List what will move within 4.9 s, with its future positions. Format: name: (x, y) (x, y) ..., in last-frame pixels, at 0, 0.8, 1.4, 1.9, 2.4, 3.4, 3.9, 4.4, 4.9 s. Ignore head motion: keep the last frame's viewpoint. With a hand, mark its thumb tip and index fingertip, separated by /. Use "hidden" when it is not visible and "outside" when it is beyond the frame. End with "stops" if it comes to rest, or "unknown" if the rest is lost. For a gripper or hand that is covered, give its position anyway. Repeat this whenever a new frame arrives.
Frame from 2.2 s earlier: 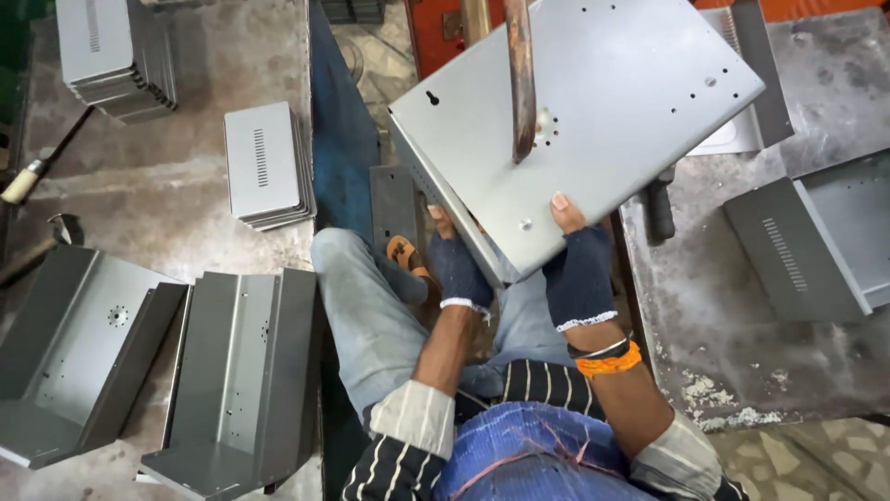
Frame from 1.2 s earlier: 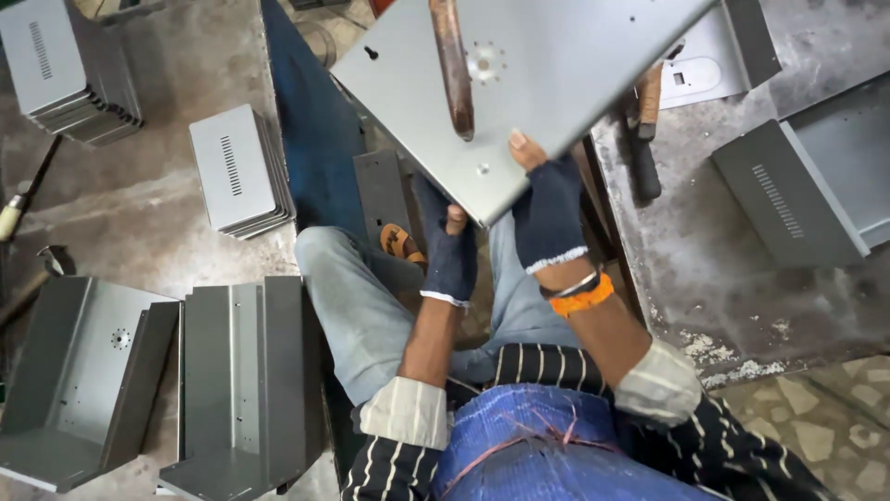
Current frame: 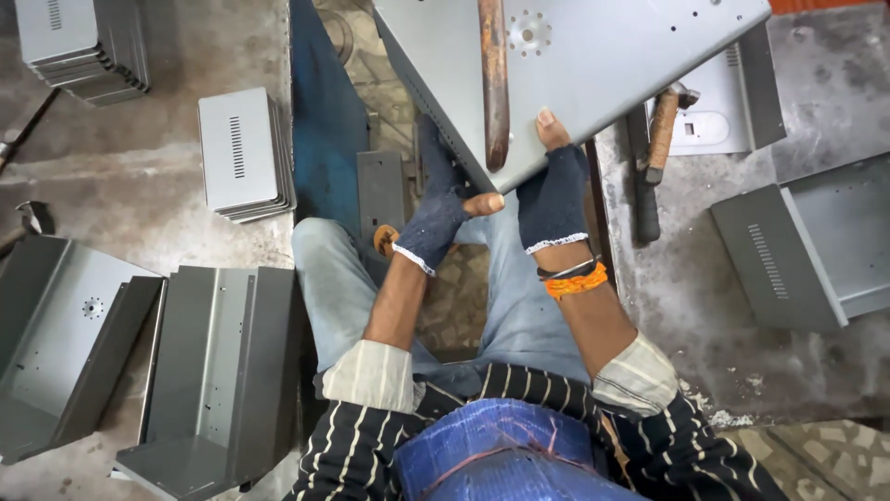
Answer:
gray sheet-metal enclosure with vented end: (556, 49) (567, 53) (539, 106) (551, 80) (570, 63) (580, 48) (580, 60) (531, 61) (510, 76)
left hand: (502, 205)/(432, 111) (504, 209)/(439, 135) (416, 177)/(408, 126) (430, 166)/(450, 132) (448, 163)/(468, 131) (516, 187)/(477, 127) (503, 192)/(454, 136) (451, 201)/(426, 151) (415, 192)/(392, 154)
right hand: (547, 119)/(539, 104) (550, 125)/(545, 106) (611, 162)/(597, 152) (641, 123)/(643, 89) (657, 113)/(637, 89) (680, 87)/(646, 92) (673, 102)/(631, 93) (625, 113)/(636, 102) (601, 116)/(561, 95)

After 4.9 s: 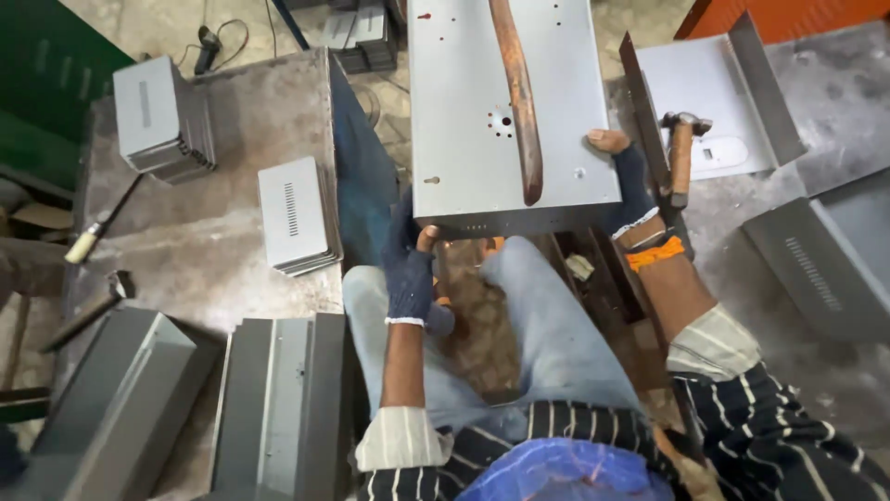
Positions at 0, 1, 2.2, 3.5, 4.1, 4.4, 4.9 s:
gray sheet-metal enclosure with vented end: (508, 111) (475, 102) (617, 133) (642, 149) (629, 118) (629, 124) (650, 145)
left hand: (433, 222)/(410, 191) (389, 211)/(383, 202) (518, 202)/(482, 145) (517, 236)/(494, 175) (501, 179)/(483, 131) (434, 158)/(490, 139) (437, 184)/(492, 160)
right hand: (594, 135)/(556, 122) (556, 147)/(543, 144) (538, 126)/(565, 139) (545, 163)/(573, 173) (539, 120)/(564, 121) (543, 132)/(565, 130) (549, 172)/(572, 169)

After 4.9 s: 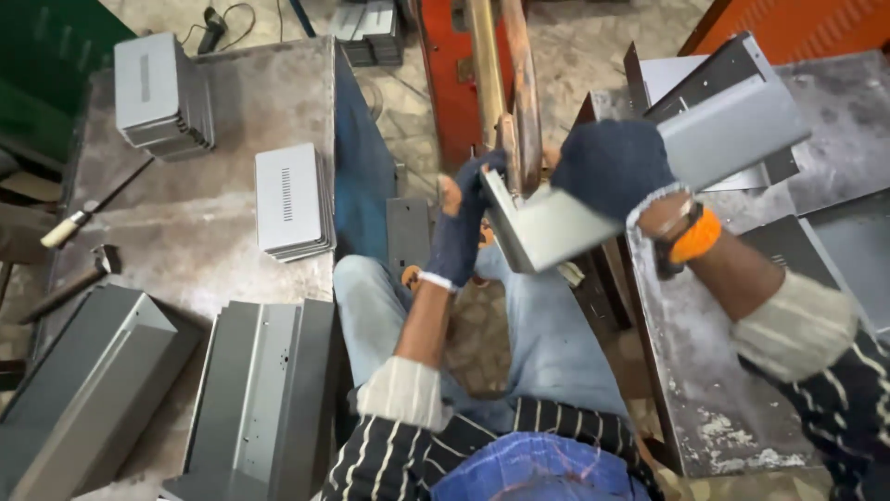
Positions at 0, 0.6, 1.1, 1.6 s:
gray sheet-metal enclosure with vented end: (651, 156) (543, 260) (423, 191) (402, 159)
left hand: (441, 173)/(497, 157) (436, 265)/(445, 257) (502, 172)/(473, 189) (481, 135)/(453, 151)
right hand: (551, 172)/(574, 172) (658, 215)/(651, 217) (565, 231)/(564, 174) (526, 223)/(544, 159)

